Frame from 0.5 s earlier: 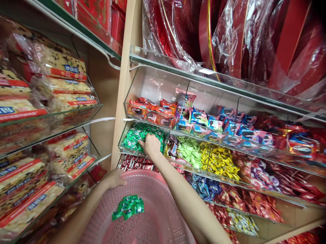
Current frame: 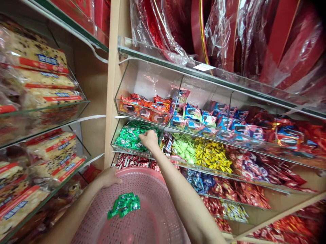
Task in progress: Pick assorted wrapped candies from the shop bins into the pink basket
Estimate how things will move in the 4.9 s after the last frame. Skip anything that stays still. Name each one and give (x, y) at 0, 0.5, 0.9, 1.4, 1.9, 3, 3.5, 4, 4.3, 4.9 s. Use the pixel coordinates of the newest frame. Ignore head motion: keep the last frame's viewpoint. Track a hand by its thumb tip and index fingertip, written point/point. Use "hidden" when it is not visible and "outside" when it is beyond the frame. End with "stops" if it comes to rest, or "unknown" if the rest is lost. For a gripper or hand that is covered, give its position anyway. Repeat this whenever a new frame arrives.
pink plastic basket: (132, 217) (134, 223) (135, 228) (134, 227) (134, 230) (139, 222) (135, 229) (135, 229) (136, 229) (138, 228)
green wrapped candy: (140, 138) (129, 187) (139, 203) (139, 202) (140, 199) hidden hidden hidden hidden hidden
green wrapped candy: hidden hidden hidden hidden hidden hidden hidden (134, 195) (139, 209) hidden
right hand: (141, 136)/(142, 140) (130, 188)/(131, 191) (142, 204)/(138, 200) (142, 206)/(139, 200) (146, 201)/(143, 199) (145, 143)/(147, 141) (152, 138)/(150, 138) (140, 197)/(140, 201) (144, 210)/(143, 213) (134, 221)/(134, 211)

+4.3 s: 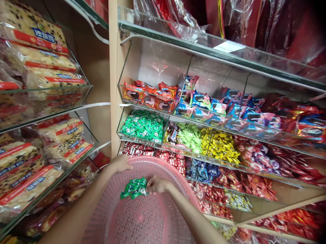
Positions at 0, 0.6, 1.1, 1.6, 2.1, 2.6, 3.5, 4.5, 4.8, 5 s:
pink plastic basket: (142, 207) (143, 207) (144, 202) (143, 200) (140, 198) (140, 200) (140, 203) (139, 204) (141, 209) (142, 211)
right hand: (149, 192)/(148, 195) (139, 201)/(139, 193) (134, 199)/(137, 190) (146, 129)/(143, 129) (147, 132)/(145, 131) (136, 169)/(139, 167) (142, 181)/(139, 177) (143, 134)/(146, 132) (144, 134)/(146, 131) (144, 131)/(146, 130)

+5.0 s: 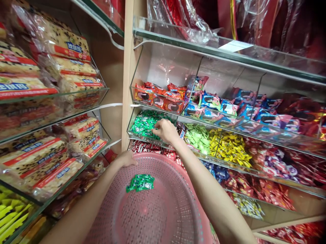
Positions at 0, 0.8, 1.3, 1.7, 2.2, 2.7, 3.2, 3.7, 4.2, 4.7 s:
pink plastic basket: (150, 205) (143, 206) (145, 201) (146, 198) (148, 194) (147, 199) (145, 198) (147, 195) (148, 192) (147, 192)
green wrapped candy: (152, 132) (144, 178) hidden hidden hidden hidden hidden hidden hidden hidden
green wrapped candy: hidden hidden hidden hidden hidden (156, 129) (146, 172) hidden hidden hidden
right hand: (152, 130)/(155, 129) (147, 187)/(146, 182) (147, 186)/(147, 182) (149, 155)/(149, 154) (158, 135)/(157, 132) (156, 130)/(157, 127) (147, 176)/(147, 172) (143, 178)/(144, 172) (155, 132)/(152, 132) (158, 129)/(153, 129)

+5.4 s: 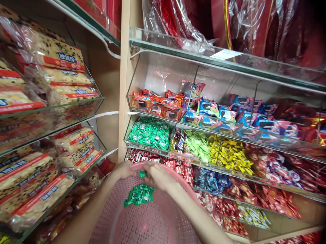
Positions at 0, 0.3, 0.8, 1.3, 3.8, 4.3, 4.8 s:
pink plastic basket: (146, 212) (146, 214) (147, 213) (147, 206) (145, 215) (147, 220) (149, 220)
green wrapped candy: (142, 174) (149, 187) hidden hidden hidden hidden hidden
green wrapped candy: hidden hidden hidden hidden (140, 145) (147, 196) hidden
right hand: (145, 177)/(143, 172) (153, 188)/(151, 185) (153, 187)/(150, 187) (148, 192)/(147, 186) (141, 150)/(144, 151) (147, 201)/(149, 196) (147, 201)/(148, 198)

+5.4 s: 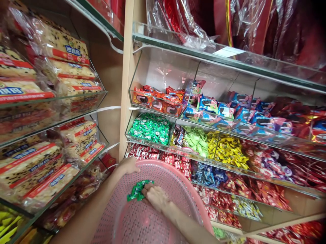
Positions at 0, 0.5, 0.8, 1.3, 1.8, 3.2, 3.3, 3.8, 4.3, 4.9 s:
pink plastic basket: (148, 211) (149, 208) (148, 204) (148, 204) (146, 212) (146, 220) (147, 219) (145, 217) (145, 216) (146, 214)
green wrapped candy: hidden hidden hidden (157, 134) (146, 176) (137, 186) hidden hidden hidden hidden
right hand: (144, 200)/(144, 195) (142, 196)/(144, 194) (146, 168)/(148, 170) (161, 133)/(159, 136) (147, 170)/(150, 173) (141, 185)/(137, 185) (137, 188)/(134, 187) (149, 199)/(145, 200) (150, 201)/(148, 203) (150, 212)/(149, 204)

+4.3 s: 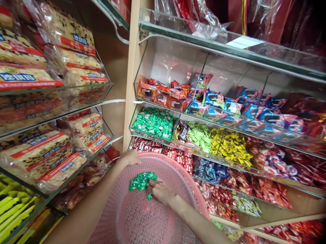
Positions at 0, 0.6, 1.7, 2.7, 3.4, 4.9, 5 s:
pink plastic basket: (147, 205) (148, 203) (148, 203) (150, 200) (150, 196) (151, 191) (152, 192)
right hand: (152, 192)/(150, 193) (152, 202)/(151, 195) (151, 185)/(152, 179) (139, 189)/(142, 179) (145, 179)/(144, 175) (150, 145)/(151, 145) (157, 130)/(157, 130)

